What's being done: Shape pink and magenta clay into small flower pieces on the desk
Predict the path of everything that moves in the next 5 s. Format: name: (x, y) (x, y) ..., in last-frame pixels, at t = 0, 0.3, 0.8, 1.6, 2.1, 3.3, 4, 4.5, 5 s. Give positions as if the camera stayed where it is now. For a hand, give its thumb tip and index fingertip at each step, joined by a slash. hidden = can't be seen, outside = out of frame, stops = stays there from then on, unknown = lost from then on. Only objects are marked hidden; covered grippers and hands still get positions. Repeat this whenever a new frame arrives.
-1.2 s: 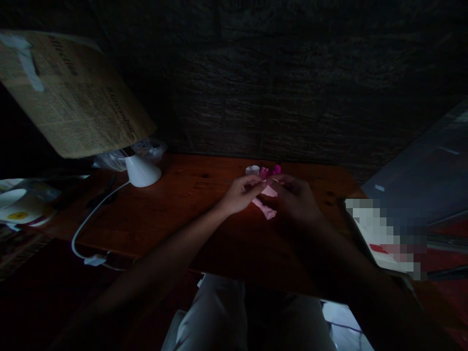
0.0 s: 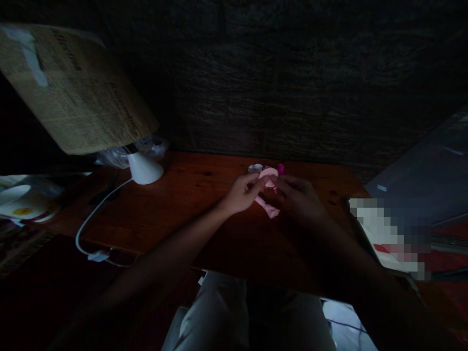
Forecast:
right hand: (271, 179)/(268, 187) (268, 180)/(267, 189) (269, 181)/(267, 186) (269, 180)/(270, 188) (274, 175)/(273, 180) (269, 178)/(267, 184) (273, 176)/(272, 177) (271, 179)/(268, 182) (273, 177)/(271, 181)

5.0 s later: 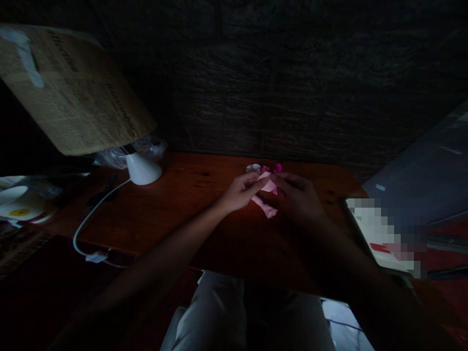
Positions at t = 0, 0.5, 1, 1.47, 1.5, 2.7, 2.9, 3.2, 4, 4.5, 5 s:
round light pink clay petal: (268, 183) (264, 175) (266, 180) (262, 183) (263, 183) (279, 171) (280, 169) (302, 158) (292, 168) (288, 169) (283, 168)
light pink clay rose with stem: (265, 208) (265, 208) (265, 208) (265, 208) (265, 208) (265, 208) (267, 207) (273, 191) (263, 174) (268, 177) (267, 178)
left hand: (269, 180)/(267, 187) (264, 178)/(267, 182) (270, 180)/(271, 184) (271, 183)/(271, 185) (272, 184)/(272, 185) (269, 214)/(280, 203) (261, 215)/(276, 210) (275, 201)/(276, 191) (266, 174)/(269, 167) (268, 190)/(263, 177) (268, 188)/(265, 176)
right hand: (271, 176)/(269, 180) (271, 177)/(269, 180) (267, 179)/(274, 198) (269, 179)/(270, 194) (269, 178)/(270, 193) (284, 166)/(283, 182) (282, 169)/(283, 180) (296, 165)/(299, 168) (286, 170)/(286, 169) (286, 170)/(285, 169) (281, 173)/(279, 163)

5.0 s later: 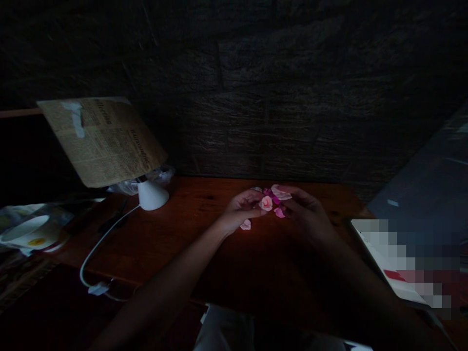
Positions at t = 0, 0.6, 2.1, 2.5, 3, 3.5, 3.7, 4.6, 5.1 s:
light pink clay rose with stem: (266, 204) (263, 202) (255, 200) (256, 201) (257, 202) (257, 202) (257, 202) (261, 201) (263, 201)
left hand: (268, 213)/(265, 201) (267, 211)/(260, 199) (261, 198)/(257, 189) (262, 199)/(257, 189) (264, 203)/(258, 192) (265, 205)/(259, 194) (265, 205)/(259, 194) (263, 201)/(260, 191) (265, 204)/(263, 194)

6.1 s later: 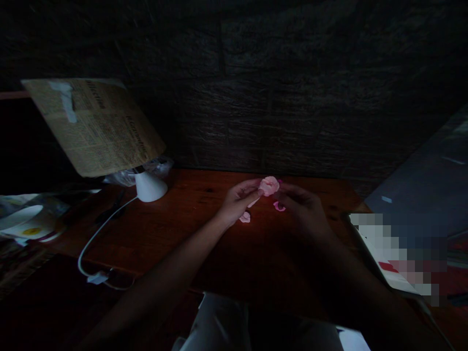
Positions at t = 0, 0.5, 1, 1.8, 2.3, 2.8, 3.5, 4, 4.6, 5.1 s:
left hand: (263, 193)/(262, 182) (264, 193)/(262, 183) (264, 193)/(261, 183) (265, 197)/(266, 190) (266, 196)/(265, 190) (268, 201)/(270, 193) (267, 193)/(266, 190) (265, 191)/(267, 186) (265, 191)/(268, 187) (266, 192)/(271, 183)

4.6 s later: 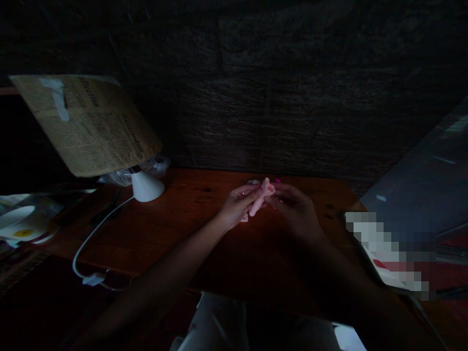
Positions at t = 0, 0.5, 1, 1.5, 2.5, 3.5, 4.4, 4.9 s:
left hand: (263, 191)/(266, 186) (263, 192)/(268, 183) (265, 193)/(269, 186) (266, 196)/(264, 189) (267, 196)/(267, 198) (261, 192)/(263, 191) (262, 195)/(265, 193) (266, 201)/(264, 189)
right hand: (265, 199)/(268, 187) (267, 198)/(270, 186) (266, 197)/(272, 184) (267, 197)/(267, 196) (269, 196)/(267, 198) (266, 200)/(271, 200) (265, 204)/(265, 202) (271, 199)/(270, 190)

